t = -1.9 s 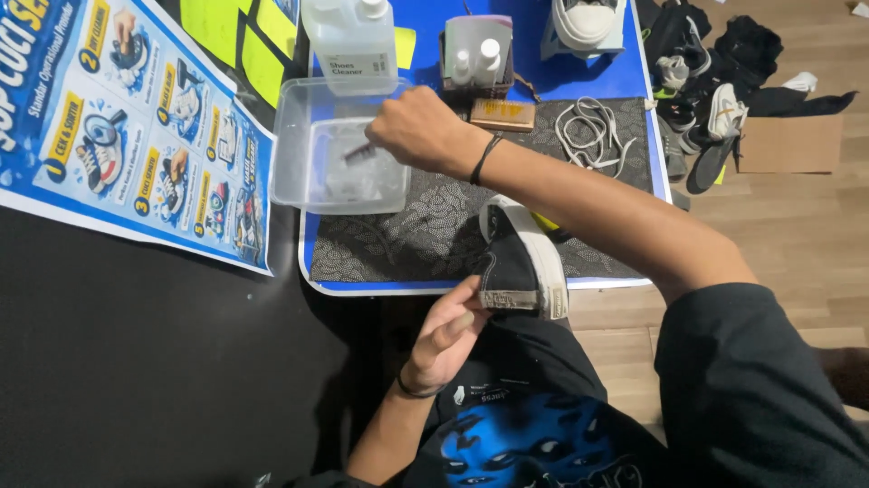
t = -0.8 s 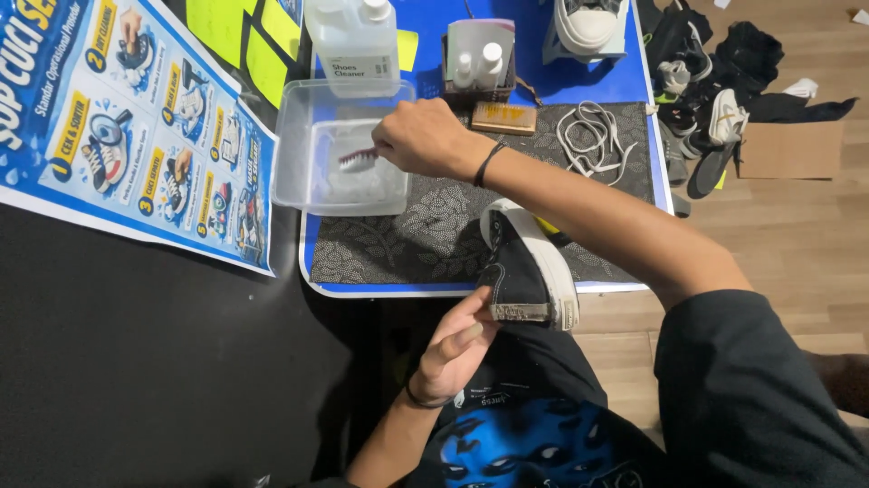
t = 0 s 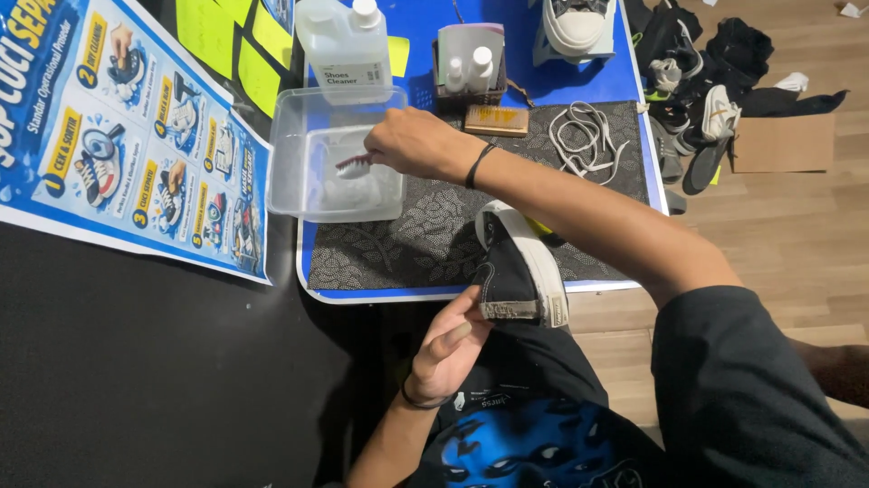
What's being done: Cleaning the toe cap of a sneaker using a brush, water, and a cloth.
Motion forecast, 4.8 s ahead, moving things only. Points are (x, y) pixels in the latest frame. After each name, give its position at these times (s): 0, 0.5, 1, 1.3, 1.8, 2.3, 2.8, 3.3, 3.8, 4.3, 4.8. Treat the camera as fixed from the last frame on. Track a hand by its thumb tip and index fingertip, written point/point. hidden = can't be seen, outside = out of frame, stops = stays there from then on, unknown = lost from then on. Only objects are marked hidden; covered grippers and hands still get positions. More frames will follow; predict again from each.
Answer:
black sneaker with white sole: (520, 267) (520, 267) (515, 262) (513, 262) (511, 261) (517, 213) (577, 242) (541, 177) (540, 192) (537, 190) (532, 197)
pink scrub brush: (354, 164) (353, 148) (347, 159) (350, 174) (338, 153) (434, 58) (592, 174) (565, 164) (568, 238) (560, 258) (559, 226)
left hand: (465, 333)/(503, 287) (465, 330)/(498, 286) (457, 327)/(489, 281) (457, 320)/(496, 282) (469, 315)/(496, 279) (479, 253)/(492, 201) (553, 252)/(575, 242) (537, 195)/(541, 187) (534, 242)/(549, 220) (505, 240)/(527, 219) (513, 253)/(527, 207)
right hand: (374, 157)/(376, 156) (380, 140)/(383, 144) (368, 148)/(374, 150) (366, 163)/(371, 162) (364, 148)/(369, 147) (491, 56)/(530, 81) (651, 199)/(634, 172) (604, 205)/(601, 170) (584, 291)/(577, 257) (576, 307)/(567, 278) (582, 273)/(572, 246)

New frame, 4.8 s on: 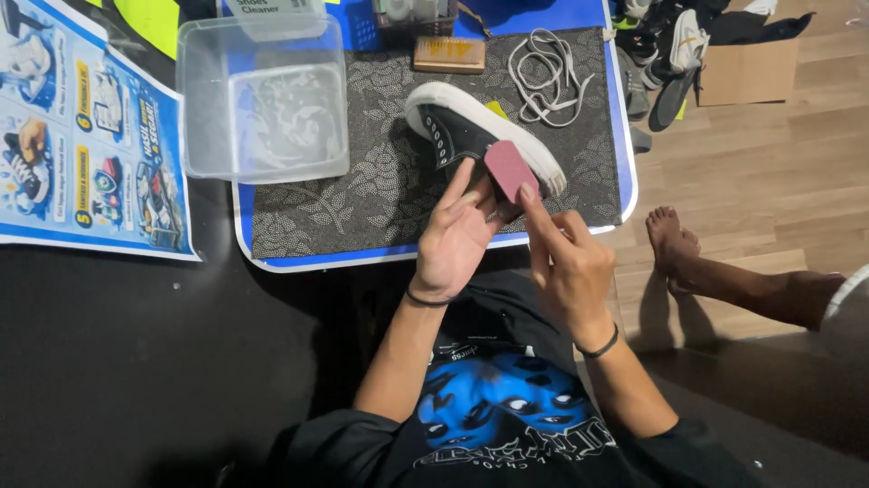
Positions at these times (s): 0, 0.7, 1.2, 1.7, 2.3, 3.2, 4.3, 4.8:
black sneaker with white sole: (481, 140) (469, 146) (473, 149) (469, 146) (457, 148) (457, 142) (452, 110) (471, 130)
pink scrub brush: (511, 171) (498, 157) (512, 166) (530, 206) (532, 208) (496, 150) (478, 174) (478, 91)
left hand: (463, 204)/(476, 151) (470, 212)/(481, 164) (475, 212)/(488, 162) (452, 212)/(464, 161) (435, 208)/(448, 145) (427, 193)/(480, 132) (351, 134)/(439, 89) (425, 164)/(485, 114)
right hand: (536, 221)/(525, 193) (522, 209)/(507, 178) (534, 215)/(518, 185) (556, 253)/(541, 224) (557, 248)/(541, 226) (519, 198)/(505, 174) (506, 218)/(489, 193) (498, 156)/(486, 119)

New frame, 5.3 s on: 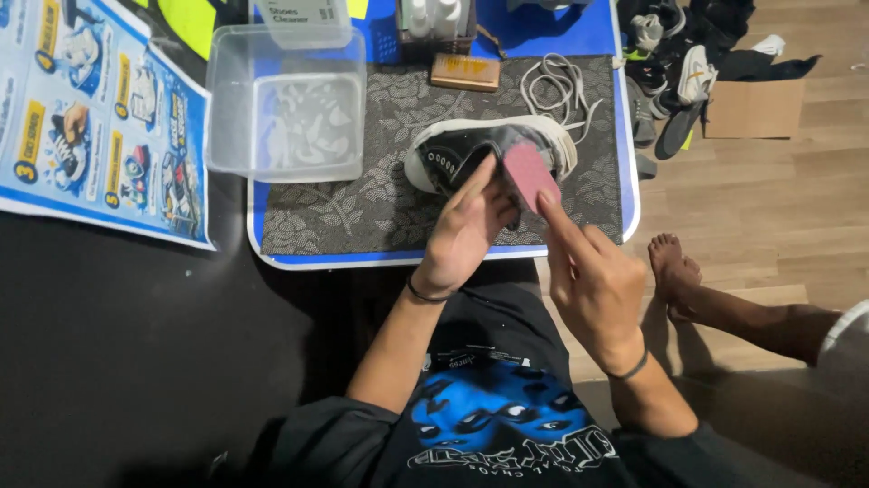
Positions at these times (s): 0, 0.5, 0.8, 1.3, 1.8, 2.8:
black sneaker with white sole: (489, 150) (479, 148) (472, 149) (432, 124) (416, 113) (442, 126)
pink scrub brush: (531, 176) (532, 199) (514, 136) (480, 175) (457, 172) (480, 132)
left hand: (470, 204)/(500, 154) (430, 195)/(473, 136) (437, 197)/(464, 128) (391, 182)/(402, 116) (396, 186)/(387, 112) (422, 208)/(410, 134)
right hand: (554, 230)/(537, 197) (556, 240)/(540, 213) (536, 194)/(524, 160) (494, 215)/(486, 186) (471, 210)/(465, 181) (495, 180)/(487, 145)

